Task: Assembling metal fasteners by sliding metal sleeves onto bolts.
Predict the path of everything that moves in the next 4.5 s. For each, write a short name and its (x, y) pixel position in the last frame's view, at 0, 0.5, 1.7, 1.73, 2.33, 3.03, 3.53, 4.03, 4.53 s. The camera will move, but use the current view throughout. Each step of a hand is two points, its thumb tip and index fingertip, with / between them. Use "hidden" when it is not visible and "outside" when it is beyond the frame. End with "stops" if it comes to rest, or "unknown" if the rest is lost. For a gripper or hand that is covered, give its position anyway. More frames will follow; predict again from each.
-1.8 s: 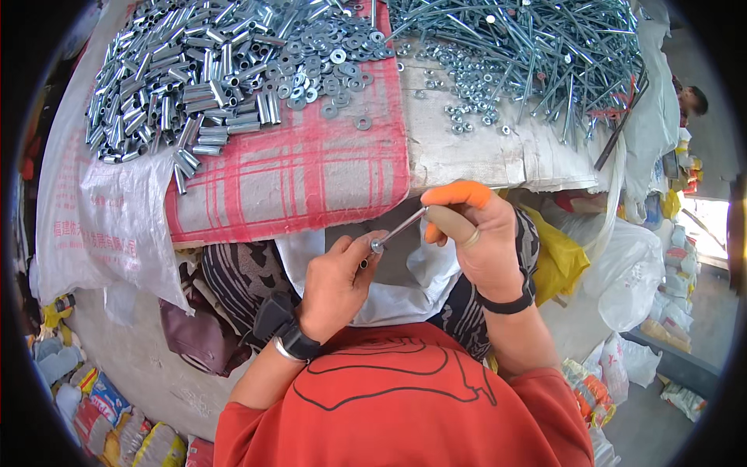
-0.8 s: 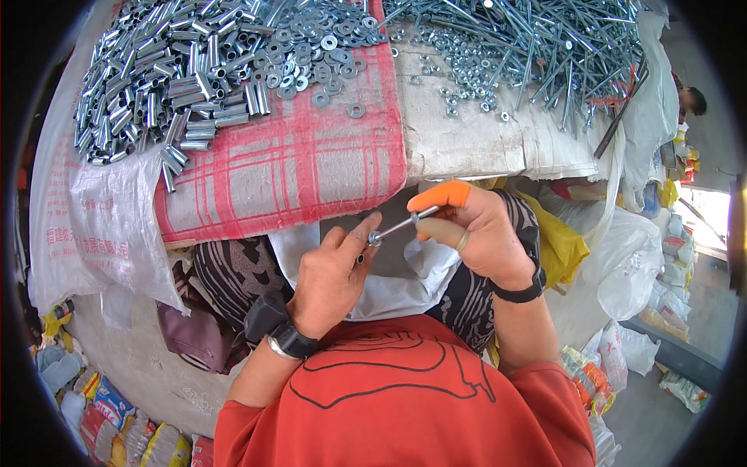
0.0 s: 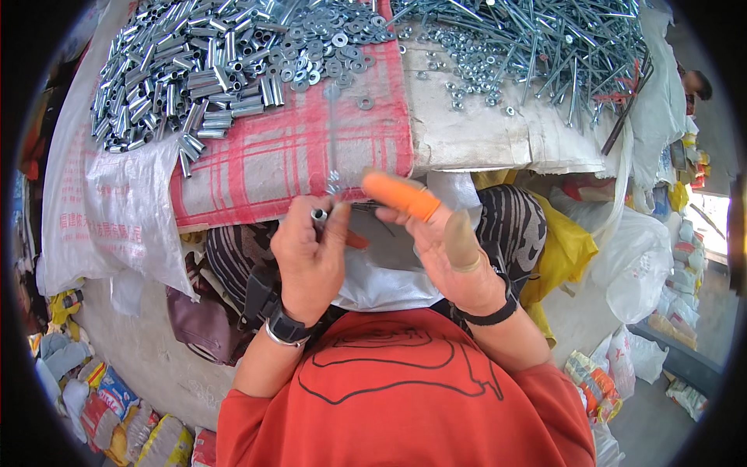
long steel bolt: (333, 163) (396, 193) hidden hidden hidden hidden hidden hidden hidden
long steel bolt: hidden hidden (501, 172) (502, 180) (418, 273) (321, 202) (346, 197) (375, 200) (399, 207)
short metal sleeve: (319, 217) (355, 248) (364, 235) (364, 236) (348, 232) (357, 253) (351, 241) hidden hidden
flat steel washer: (333, 188) (378, 243) hidden hidden hidden hidden hidden hidden hidden
small steel nut: (333, 176) (379, 234) hidden hidden hidden hidden hidden hidden hidden
flat steel washer: hidden hidden hidden hidden hidden hidden (378, 93) (378, 151) (382, 227)
left hand: (348, 211)/(339, 210) (383, 261)/(379, 257) (375, 259)/(390, 214) (374, 255)/(390, 217) (320, 217)/(365, 220) (339, 233)/(369, 232) (357, 229)/(359, 203) (370, 230)/(381, 216) (379, 238)/(384, 219)
right hand: (453, 219)/(370, 189) (384, 233)/(378, 217) (536, 170)/(523, 136) (515, 184)/(505, 153) (386, 277)/(394, 262) (392, 125)/(401, 95) (389, 107)/(384, 92) (387, 162)/(385, 147) (429, 184)/(424, 165)

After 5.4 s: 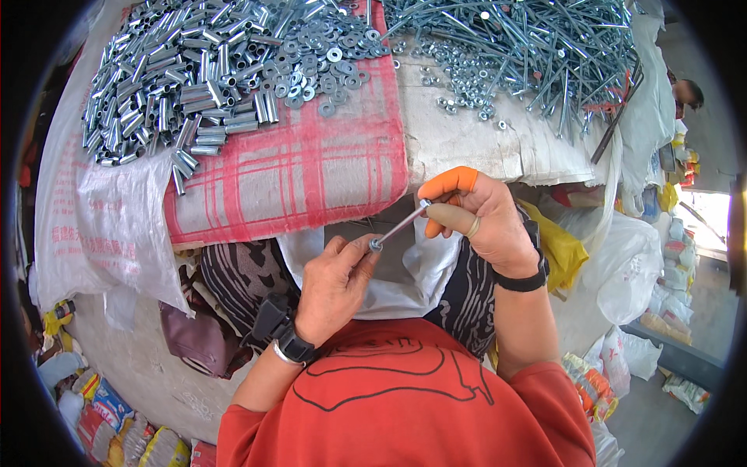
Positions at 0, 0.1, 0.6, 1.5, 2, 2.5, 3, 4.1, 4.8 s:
long steel bolt: (398, 226) (400, 230) (419, 239) (384, 223) (373, 234) hidden hidden hidden hidden
long steel bolt: hidden hidden hidden hidden hidden (521, 71) (411, 122) (361, 268) (333, 228)
bunch of metal sleeves: hidden hidden hidden hidden hidden (185, 136) (194, 130) (290, 248) (334, 253)
flat steel washer: (375, 245) (375, 247) (374, 252) (371, 262) hidden hidden hidden hidden hidden
small steel nut: (425, 204) (430, 210) (410, 225) (375, 252) hidden hidden hidden hidden hidden
left hand: (370, 256)/(375, 238) (368, 257)/(374, 238) (391, 284)/(390, 273) (365, 274)/(361, 274) (369, 268)/(367, 257) (169, 198)/(178, 165) (193, 175)/(194, 159) (291, 248)/(310, 237) (359, 244)/(375, 241)
right hand: (429, 212)/(423, 192) (434, 217)/(427, 198) (390, 261)/(390, 224) (388, 249)/(374, 212) (498, 102)/(488, 83) (514, 75)/(518, 58) (392, 140)/(389, 124) (392, 288)/(368, 266) (356, 198)/(344, 163)

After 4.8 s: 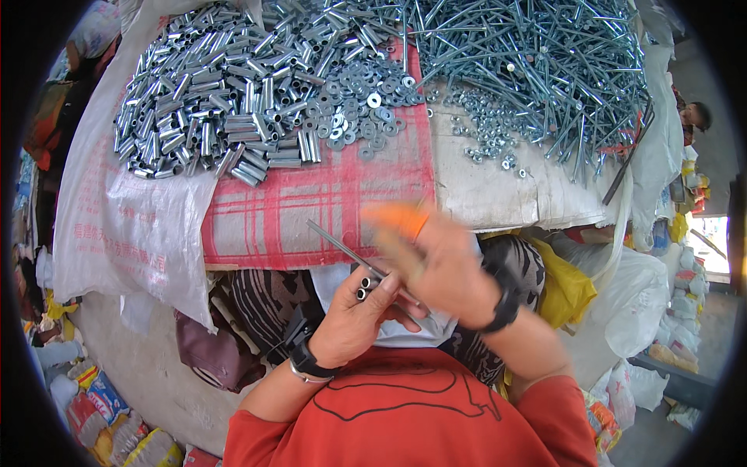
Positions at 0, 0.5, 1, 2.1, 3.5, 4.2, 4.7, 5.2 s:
long steel bolt: (364, 265) (370, 258) (367, 253) (396, 253) (394, 268) (429, 295) (383, 271) (402, 291)
bunch of metal sleeves: (365, 288) (365, 289) (360, 282) (377, 290) (371, 290) (386, 331) (358, 299) (379, 306)
flat steel washer: hidden hidden (389, 130) (403, 212) (378, 275) (379, 271) (381, 267) hidden
left hand: (388, 281)/(402, 279) (392, 283)/(400, 281) (384, 272)/(396, 273) (400, 282)/(406, 277) (387, 284)/(389, 281) (412, 324)/(410, 316) (385, 285)/(382, 286) (384, 305)/(378, 298)
right hand: (388, 240)/(379, 208) (434, 117)/(439, 111) (402, 138)/(394, 126) (413, 224)/(413, 210) (425, 245)/(427, 233) (410, 311)/(403, 283) (423, 302)/(389, 265) (442, 110)/(437, 91)

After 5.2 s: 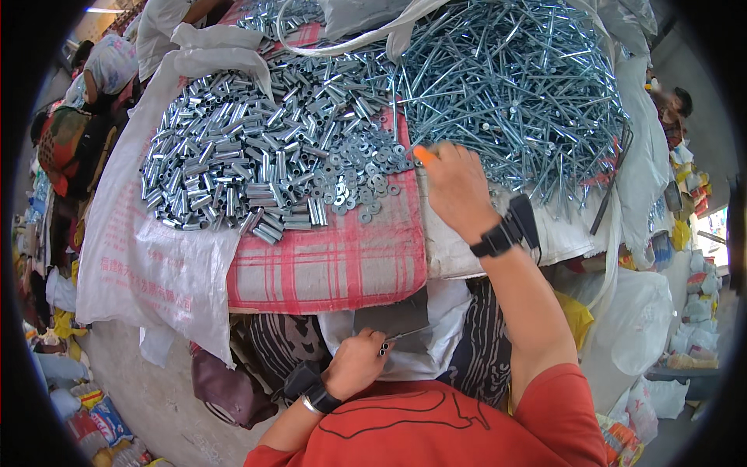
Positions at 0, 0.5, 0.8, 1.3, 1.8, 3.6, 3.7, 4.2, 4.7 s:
long steel bolt: hidden hidden hidden hidden hidden (406, 372) (398, 366) (371, 317) (374, 307)
bunch of metal sleeves: (383, 348) (380, 357) (379, 357) (377, 353) (382, 365) (347, 343) (347, 343) (374, 351) (361, 338)
left hand: (388, 347)/(382, 341) (386, 355)/(381, 352) (386, 355)/(384, 350) (384, 351)/(382, 347) (387, 364)/(378, 362) (334, 331)/(367, 322) (335, 329)/(364, 320) (391, 346)/(408, 346) (381, 332)/(390, 312)
right hand: (430, 171)/(424, 154) (447, 141)/(440, 136) (421, 138)/(419, 133) (449, 188)/(439, 178) (461, 216)/(450, 202) (445, 382)/(436, 371) (432, 381)/(422, 373) (382, 368)/(375, 318) (446, 213)/(449, 205)

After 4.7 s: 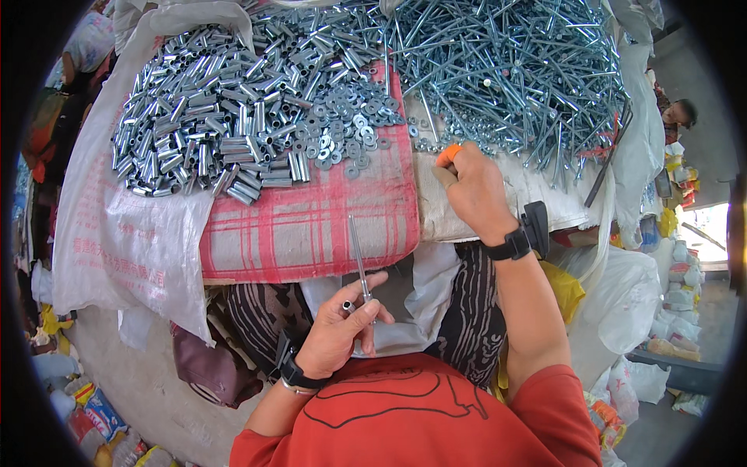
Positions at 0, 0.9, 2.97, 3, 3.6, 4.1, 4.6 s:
long steel bolt: (362, 272) (399, 276) (393, 289) (394, 290) (391, 274) (357, 286) (367, 276)
bunch of metal sleeves: (348, 307) (371, 315) (352, 316) (352, 316) (354, 312) hidden hidden
flat steel washer: hidden (414, 239) (372, 298) (372, 298) (378, 295) hidden hidden
left hand: (370, 300)/(379, 278) (392, 309)/(400, 294) (372, 310)/(371, 305) (372, 310)/(371, 305) (382, 316)/(384, 318) (371, 307)/(364, 309) (369, 297)/(369, 302)
right hand: (439, 172)/(443, 164) (418, 247)/(416, 233) (418, 284)/(415, 271) (419, 286)/(417, 271) (390, 298)/(381, 286) (380, 288)/(352, 256) (389, 290)/(377, 264)

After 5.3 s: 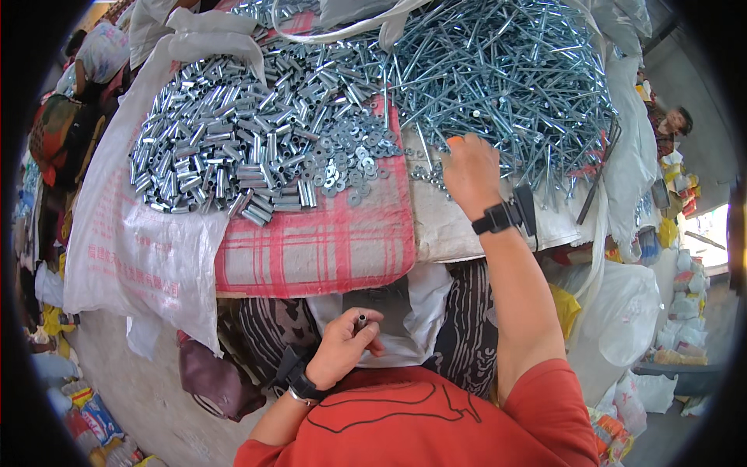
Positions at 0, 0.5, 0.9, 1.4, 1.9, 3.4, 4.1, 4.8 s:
long steel bolt: hidden (423, 248) (395, 334) (393, 322) (345, 306) (374, 289) (387, 298) (359, 303)
flat steel washer: hidden hidden hidden hidden hidden (376, 257) (396, 288) (357, 310)
left hand: (374, 330)/(378, 322) (367, 329)/(374, 295) (344, 328)/(362, 299) (358, 324)/(372, 310) (363, 318)/(373, 328) (376, 314)/(382, 308) (379, 319)/(382, 308) (365, 314)/(370, 311)
right hand: (448, 151)/(453, 146) (439, 262)/(431, 245) (418, 343)/(408, 328) (413, 327)/(409, 311) (424, 172)/(425, 162) (387, 255)/(384, 242) (415, 294)/(413, 280) (417, 204)/(411, 191)

